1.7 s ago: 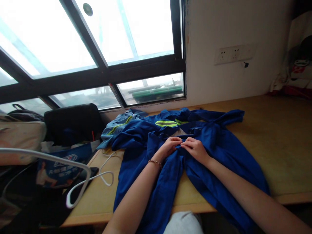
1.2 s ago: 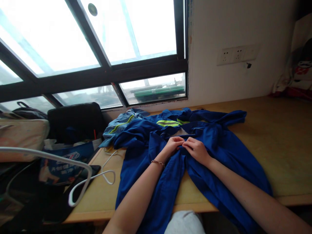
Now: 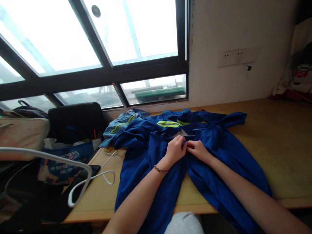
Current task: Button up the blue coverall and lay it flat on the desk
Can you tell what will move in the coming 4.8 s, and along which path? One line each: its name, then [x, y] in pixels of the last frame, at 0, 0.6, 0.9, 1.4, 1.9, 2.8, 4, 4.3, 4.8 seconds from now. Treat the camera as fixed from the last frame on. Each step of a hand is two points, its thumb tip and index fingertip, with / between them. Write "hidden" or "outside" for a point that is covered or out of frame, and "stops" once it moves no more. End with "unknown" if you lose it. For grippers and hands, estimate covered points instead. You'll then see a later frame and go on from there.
blue coverall with yellow reflective stripes: [188, 144] [187, 144] [187, 144] [187, 144] [186, 145] [180, 150] [134, 129] [134, 126] [137, 127]
left hand: [187, 143]/[187, 143] [186, 150]/[184, 149] [184, 151]/[186, 148] [183, 143]/[186, 146] [183, 147]/[181, 147] [172, 137]/[168, 139] [136, 138]/[136, 131] [144, 138]/[141, 127] [182, 153]/[186, 152]
right hand: [186, 147]/[186, 150] [184, 148]/[186, 147] [186, 150]/[187, 149] [185, 149]/[188, 150] [188, 146]/[192, 150] [185, 147]/[184, 139] [198, 139]/[196, 140] stops

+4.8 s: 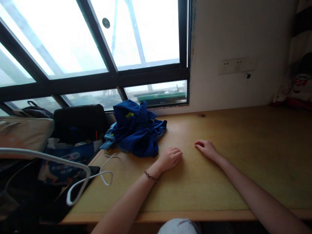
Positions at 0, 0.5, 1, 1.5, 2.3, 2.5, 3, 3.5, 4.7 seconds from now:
left hand: [180, 157]/[184, 157] [174, 150]/[173, 154] [173, 150]/[173, 154] [173, 151]/[172, 155] [173, 151]/[172, 155] [173, 151]/[172, 154] [172, 151]/[172, 154] [173, 151]/[172, 154] [155, 140]/[154, 132]

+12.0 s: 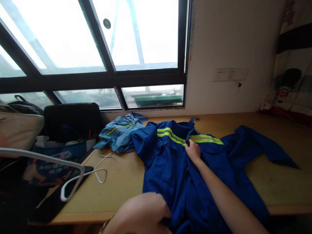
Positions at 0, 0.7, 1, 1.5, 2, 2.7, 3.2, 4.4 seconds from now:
blue coverall with yellow reflective stripes: [191, 173] [181, 170] [184, 172] [185, 172] [182, 170] [184, 173] stops
left hand: outside [158, 128]/[158, 130] [173, 131]/[170, 131] [176, 142]/[176, 141] [173, 142]/[174, 141] [175, 140]/[174, 141] [177, 142]/[174, 141] [176, 143]/[174, 142]
right hand: [187, 145]/[188, 142] [175, 156]/[171, 151] [177, 155]/[173, 147] [186, 131]/[186, 130] [177, 150]/[174, 146] [177, 144]/[178, 146] [182, 140]/[179, 140] [179, 142]/[175, 142]

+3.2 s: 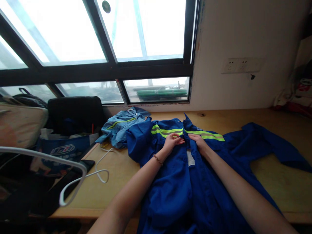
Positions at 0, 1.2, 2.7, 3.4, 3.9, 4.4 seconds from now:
left hand: [182, 138]/[179, 137] [182, 140]/[179, 138] [178, 139]/[173, 136] [178, 138]/[183, 135] [180, 137]/[184, 132] [180, 151]/[180, 148]
right hand: [187, 136]/[185, 136] [185, 138]/[180, 138] [181, 144]/[177, 136] [179, 149]/[180, 148] [191, 146]/[185, 142] unknown

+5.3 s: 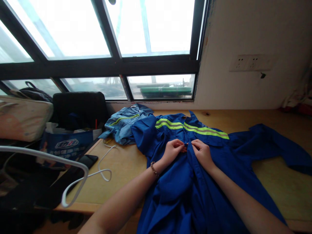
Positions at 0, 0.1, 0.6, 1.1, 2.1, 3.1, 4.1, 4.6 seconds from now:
left hand: [185, 145]/[185, 146] [186, 146]/[186, 146] [187, 147]/[183, 148] [182, 147]/[180, 144] [187, 146]/[185, 140] [185, 152]/[185, 147] [188, 150]/[186, 148] [186, 150]/[184, 152]
right hand: [192, 144]/[187, 144] [191, 145]/[187, 146] [188, 149]/[189, 151] [185, 150]/[186, 149] [188, 145]/[190, 150] [191, 149]/[190, 147] [190, 148]/[188, 148] [187, 153]/[187, 154]

